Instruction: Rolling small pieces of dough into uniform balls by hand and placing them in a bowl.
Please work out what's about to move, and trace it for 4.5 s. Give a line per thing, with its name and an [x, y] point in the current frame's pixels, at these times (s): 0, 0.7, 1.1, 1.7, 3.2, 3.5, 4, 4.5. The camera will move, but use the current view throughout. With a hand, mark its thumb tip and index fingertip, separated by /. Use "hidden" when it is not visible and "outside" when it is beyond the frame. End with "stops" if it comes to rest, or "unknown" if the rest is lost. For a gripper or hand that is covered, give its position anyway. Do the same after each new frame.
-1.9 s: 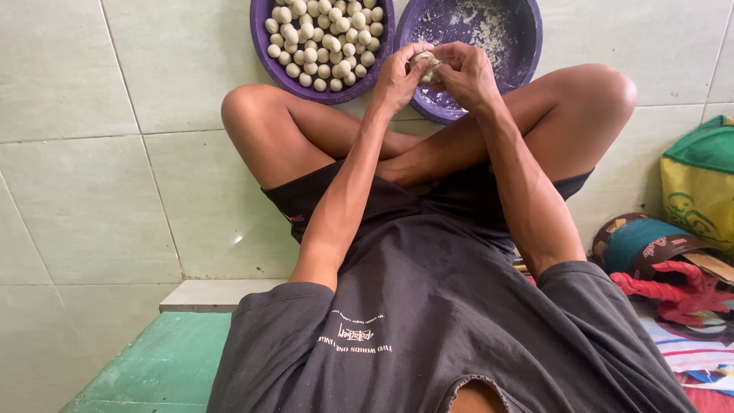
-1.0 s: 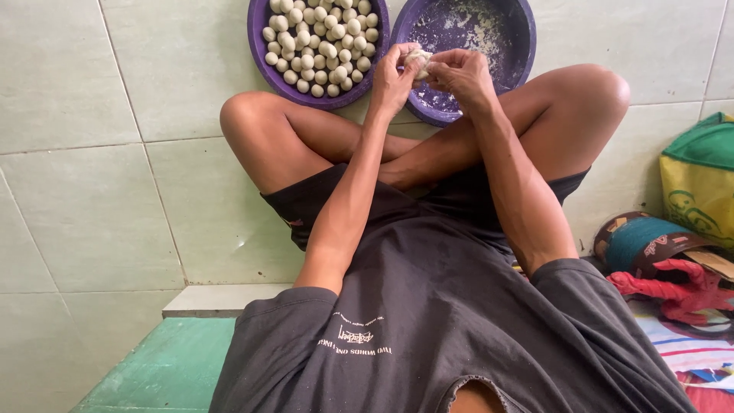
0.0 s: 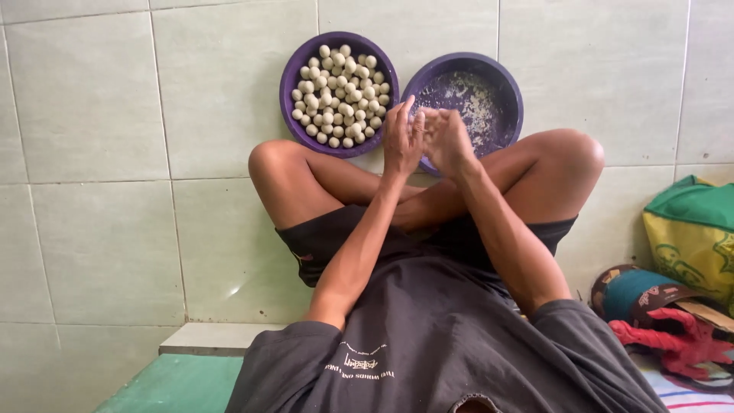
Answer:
left hand: [420, 115]/[411, 96] [425, 116]/[417, 88] [454, 138]/[452, 96] [444, 129]/[441, 88] [420, 116]/[416, 70] [426, 124]/[422, 75] [431, 136]/[431, 91] [416, 124]/[412, 84]
right hand: [439, 112]/[419, 111] [443, 114]/[424, 104] [451, 111]/[433, 99] [451, 117]/[434, 102] [435, 124]/[425, 106] [433, 127]/[425, 108] [439, 120]/[432, 100] [424, 126]/[420, 106]

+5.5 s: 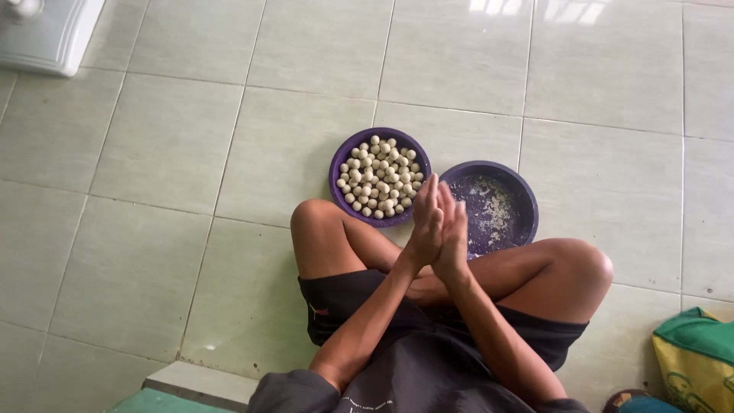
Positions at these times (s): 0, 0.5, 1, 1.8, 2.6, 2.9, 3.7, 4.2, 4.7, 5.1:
left hand: [437, 214]/[434, 178] [456, 212]/[451, 183] [446, 207]/[442, 175] [424, 192]/[425, 157] [417, 202]/[421, 160] [416, 193]/[421, 152] [410, 186]/[416, 154] [458, 195]/[460, 168] [465, 213]/[471, 175] [460, 225]/[463, 183]
right hand: [441, 213]/[441, 193] [447, 207]/[448, 189] [449, 205]/[453, 188] [461, 209]/[447, 188] [467, 199]/[446, 181] [474, 199]/[446, 182] [515, 207]/[488, 190] [473, 207]/[473, 185] [486, 214]/[470, 189] [488, 210]/[469, 187]

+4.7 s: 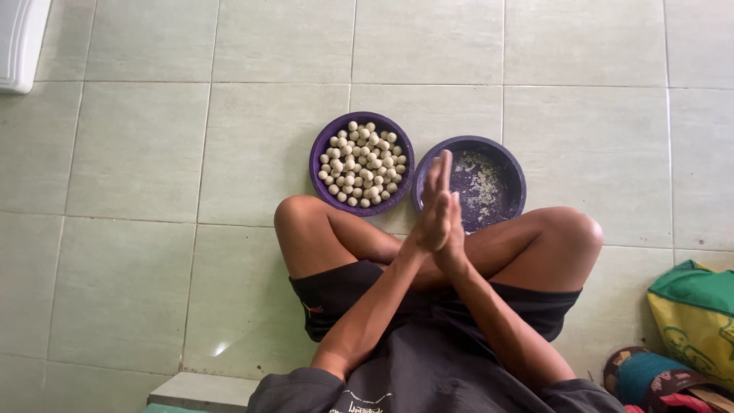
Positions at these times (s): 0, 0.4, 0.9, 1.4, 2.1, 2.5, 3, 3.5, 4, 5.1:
left hand: [448, 196]/[451, 156] [443, 209]/[443, 165] [431, 193]/[432, 150] [453, 204]/[447, 170] [446, 195]/[444, 158] [442, 201]/[439, 164] [436, 190]/[438, 151] [425, 182]/[435, 150] [387, 169]/[406, 137] [401, 188]/[400, 177]
right hand: [469, 195]/[452, 170] [471, 191]/[451, 168] [462, 203]/[441, 178] [466, 188]/[441, 165] [458, 197]/[430, 175] [468, 190]/[440, 169] [465, 191]/[435, 171] [467, 180]/[436, 162] [461, 173]/[427, 159] [434, 212]/[426, 196]

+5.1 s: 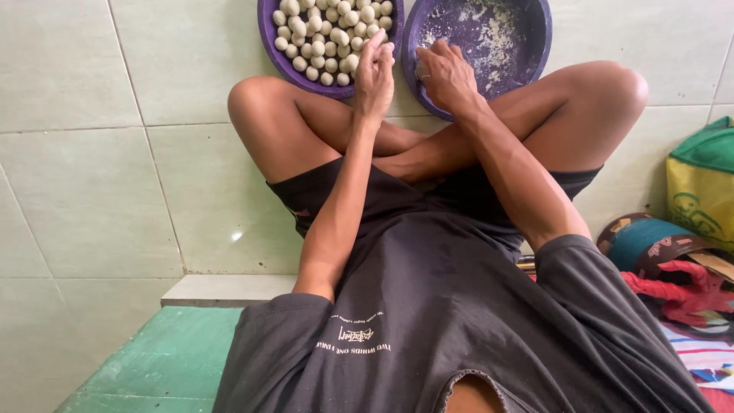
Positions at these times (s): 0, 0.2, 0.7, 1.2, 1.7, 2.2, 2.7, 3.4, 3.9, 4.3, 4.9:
rough lump of pale dough: [421, 70] [427, 64] [439, 63] [434, 59] [439, 76] hidden hidden hidden hidden hidden hidden
left hand: [386, 48]/[384, 31] [401, 54]/[397, 33] [437, 51]/[441, 47] [435, 50]/[437, 48] [438, 35]/[447, 14] [437, 30]/[453, 6] [435, 36]/outside [445, 60]/outside [471, 81]/[471, 5] [443, 67]/outside [425, 54]/[429, 5]
right hand: [430, 78]/[420, 57] [429, 64]/[431, 50] [446, 51]/[444, 51] [477, 40]/[472, 29] [468, 36]/[460, 31] [439, 65]/[434, 62] [455, 35]/[412, 24] [454, 46]/[427, 28] [442, 54]/[418, 43] [426, 61]/[405, 56] [436, 39]/[417, 39]

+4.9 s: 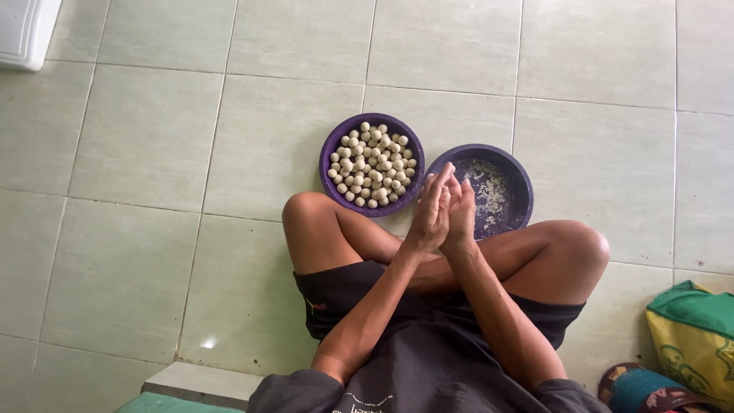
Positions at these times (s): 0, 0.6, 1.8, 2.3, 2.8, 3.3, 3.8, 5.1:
left hand: [444, 195]/[449, 167] [405, 172]/[401, 141] [454, 196]/[453, 158] [446, 197]/[444, 162] [475, 202]/[474, 164] [457, 206]/[456, 168] [443, 194]/[445, 154] [430, 200]/[432, 153]
right hand: [450, 188]/[436, 185] [432, 183]/[418, 202] [443, 189]/[421, 174] [453, 180]/[432, 166] [464, 183]/[444, 167] [457, 177]/[438, 160] [440, 186]/[424, 166] [456, 194]/[442, 168]

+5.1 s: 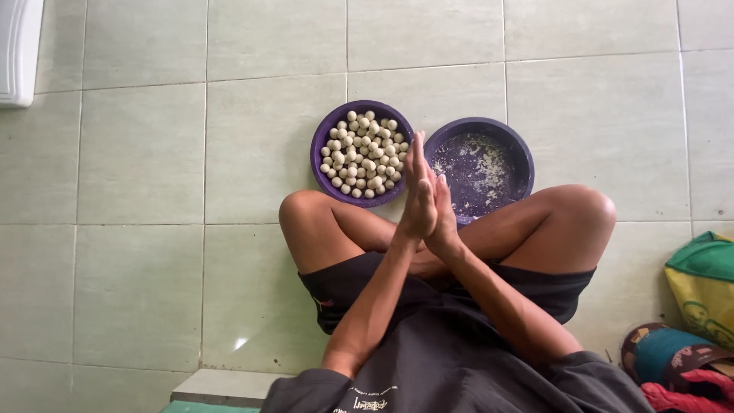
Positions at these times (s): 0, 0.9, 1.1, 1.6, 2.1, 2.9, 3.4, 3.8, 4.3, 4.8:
rough lump of pale dough: hidden [432, 198] [432, 198] [432, 198] hidden hidden hidden hidden [443, 192] [449, 195]
small pale dough ball: hidden hidden hidden hidden hidden [404, 192] [401, 165] hidden hidden hidden
left hand: [419, 184]/[416, 134] [367, 180]/[358, 146] [344, 188]/[328, 158] [359, 181]/[346, 152] [399, 180]/[384, 136] [379, 162]/[369, 146] [332, 157]/[356, 140] [345, 160]/[367, 146] [391, 167]/[406, 159] [394, 162]/[409, 154]
right hand: [448, 173]/[432, 148] [393, 157]/[367, 141] [357, 162]/[329, 152] [371, 158]/[339, 154] [393, 158]/[359, 155] [423, 160]/[392, 154] [402, 171]/[397, 149] [429, 169]/[430, 152] [446, 196]/[445, 181] [450, 173]/[450, 165]

